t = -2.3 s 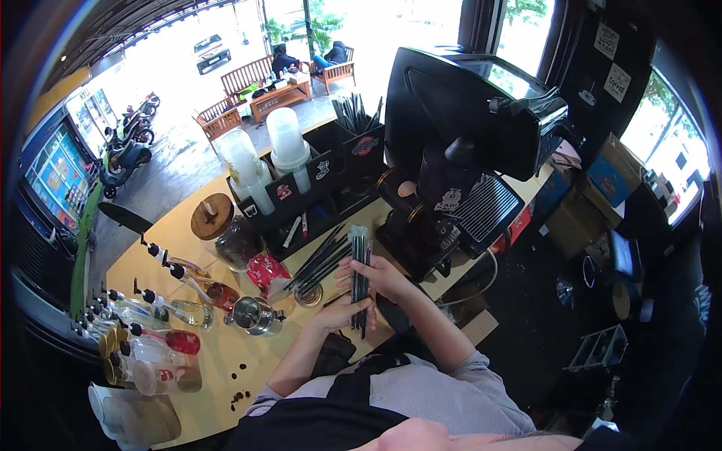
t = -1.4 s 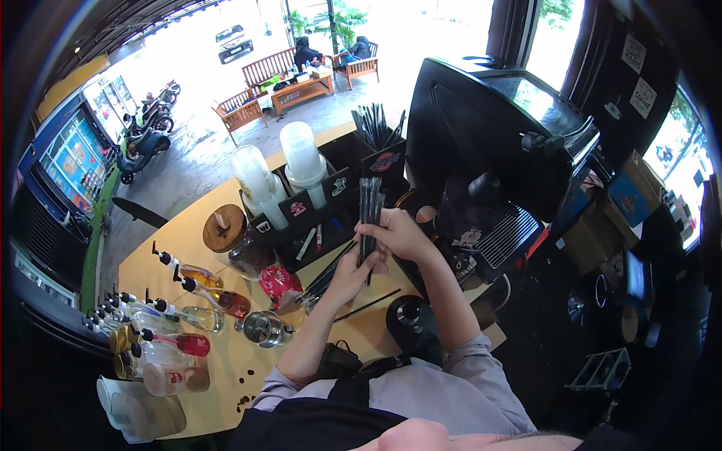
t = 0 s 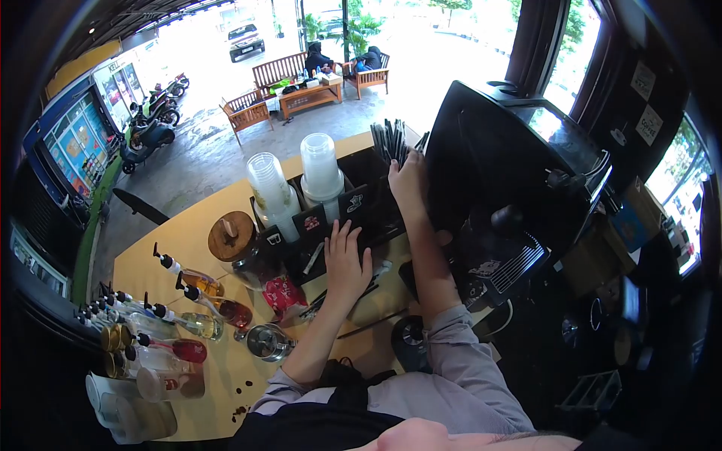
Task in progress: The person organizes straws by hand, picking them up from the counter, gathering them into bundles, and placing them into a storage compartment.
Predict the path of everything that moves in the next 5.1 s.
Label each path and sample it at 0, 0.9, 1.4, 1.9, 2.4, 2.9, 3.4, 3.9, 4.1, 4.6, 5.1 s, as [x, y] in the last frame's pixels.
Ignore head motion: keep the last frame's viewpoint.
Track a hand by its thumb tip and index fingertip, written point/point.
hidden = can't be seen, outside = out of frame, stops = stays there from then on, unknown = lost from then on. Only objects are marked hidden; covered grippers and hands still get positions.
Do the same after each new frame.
bundle of black wrapped straws: hidden [353, 291] [356, 310] [350, 310] [360, 304] [360, 283] [368, 315] [384, 335] [379, 341] [372, 348] [371, 342]
left hand: [366, 247]/[357, 226] [345, 319]/[330, 296] [342, 329]/[326, 308] [341, 332]/[323, 311] [343, 330]/[325, 309] [353, 324]/[334, 300] [369, 339]/[368, 348] [379, 354]/[377, 364] [377, 358]/[374, 367] [372, 356]/[368, 367] [373, 349]/[370, 361]
right hand: [397, 158]/[408, 150] [350, 315]/[342, 301] [358, 315]/[354, 305] [360, 310]/[354, 299] [366, 301]/[363, 293] [368, 300]/[368, 289] [355, 323]/[348, 322] [408, 284]/[392, 280] [389, 293]/[379, 305] [378, 311]/[369, 311] [380, 318]/[369, 303]

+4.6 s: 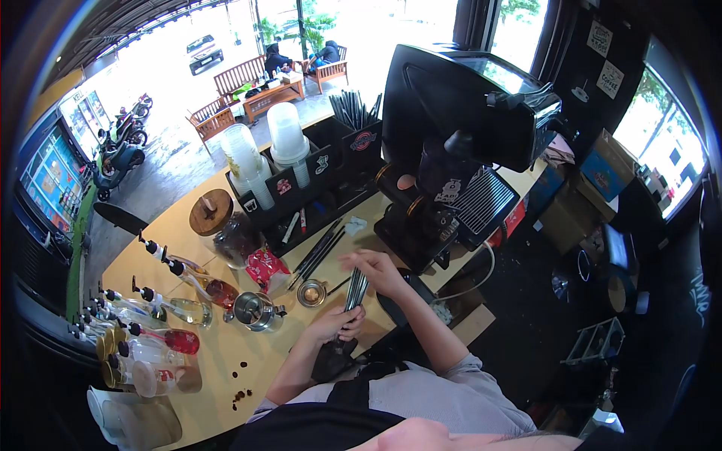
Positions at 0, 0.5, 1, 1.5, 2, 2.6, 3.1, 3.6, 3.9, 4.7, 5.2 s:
bundle of black wrapped straws: [355, 294] [354, 289] [372, 269] [359, 258] [362, 243] [359, 193] [364, 134] [371, 114] [367, 108] hidden hidden
left hand: [357, 304]/[356, 317] [358, 297]/[357, 310] [366, 306]/[373, 311] [332, 275]/[357, 271] [342, 264]/[371, 263] [360, 216]/[365, 228] [356, 152]/[359, 169] [345, 150]/[329, 128] [343, 154]/[328, 134] [347, 182]/[332, 154] [348, 264]/[330, 236]
right hand: [355, 253]/[347, 257] [358, 259]/[346, 249] [372, 238]/[364, 240] [362, 225]/[354, 225] [361, 209]/[354, 214] [351, 180]/[348, 184] [353, 132]/[353, 136] [368, 113]/[372, 115] [359, 110]/[362, 112] [340, 148]/[348, 129] [348, 251]/[343, 236]

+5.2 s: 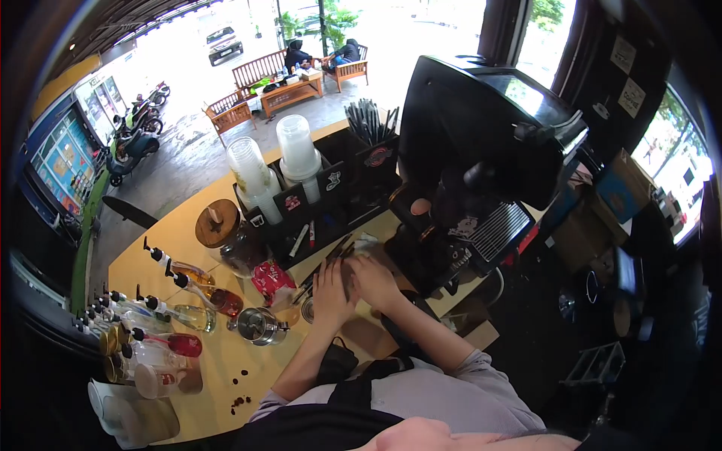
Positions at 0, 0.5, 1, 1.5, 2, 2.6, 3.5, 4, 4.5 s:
bundle of black wrapped straws: hidden hidden [332, 273] [335, 280] [340, 282] [346, 275] [340, 303] [353, 337] [351, 339]
left hand: [355, 286]/[338, 257] [345, 309]/[329, 282] [342, 320]/[328, 298] [336, 321]/[323, 300] [336, 322]/[320, 299] [330, 318]/[310, 296] [349, 324]/[362, 318] [363, 353]/[377, 347] [361, 355]/[375, 349]
right hand: [355, 274]/[351, 258] [349, 300]/[339, 281] [343, 291]/[330, 276] [339, 292]/[326, 279] [340, 288]/[334, 279] [343, 287]/[342, 279] [332, 295]/[329, 290] [346, 275]/[335, 270] [346, 276]/[337, 290]

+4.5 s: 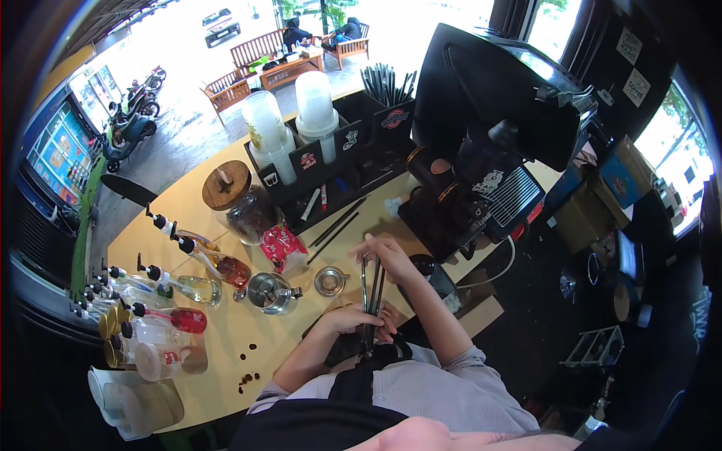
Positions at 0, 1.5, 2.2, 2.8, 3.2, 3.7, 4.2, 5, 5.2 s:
bundle of black wrapped straws: [371, 302] [365, 309] [368, 289] [363, 218] [381, 134] [410, 86] [402, 91] hidden hidden
left hand: [381, 320]/[395, 313] [374, 299]/[385, 300] [379, 276]/[388, 281] [375, 219]/[381, 221] [375, 171]/[359, 159] [360, 178]/[334, 150] [359, 191]/[337, 165] [351, 251]/[330, 224] [339, 266]/[315, 242]
right hand: [367, 234]/[356, 251] [357, 281]/[346, 273] [363, 271]/[359, 265] [358, 210]/[355, 210] [375, 122]/[373, 126] [407, 79]/[408, 85] [385, 94]/[393, 98] [341, 228]/[331, 213] [332, 246]/[322, 229]

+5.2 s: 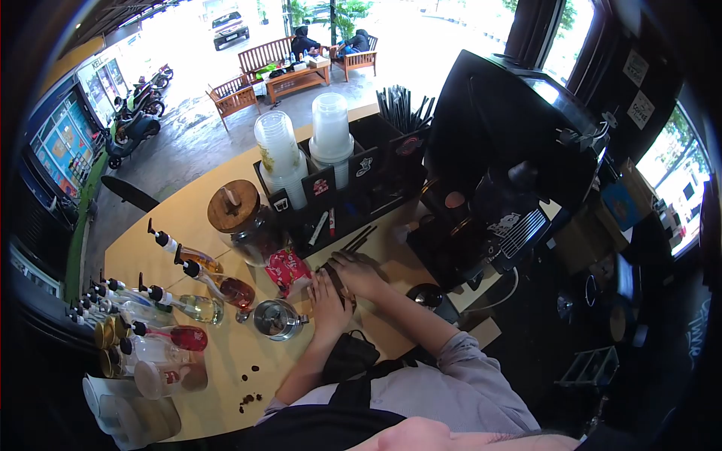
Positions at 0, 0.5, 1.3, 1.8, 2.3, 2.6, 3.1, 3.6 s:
bundle of black wrapped straws: [351, 247] [360, 272] [385, 274] [391, 287] [405, 262] [410, 231] [403, 181] [452, 109]
left hand: [346, 294]/[324, 268] [341, 288]/[315, 265] [348, 283]/[373, 274] [379, 294]/[387, 300] [393, 271]/[400, 279] [397, 242]/[404, 249] [389, 194]/[399, 200] [389, 180]/[379, 168]
right hand: [340, 272]/[330, 255] [347, 280]/[344, 270] [381, 262]/[379, 255] [380, 276]/[373, 267] [386, 260]/[383, 254] [387, 231]/[386, 226] [385, 183]/[383, 179] [438, 104]/[441, 112]

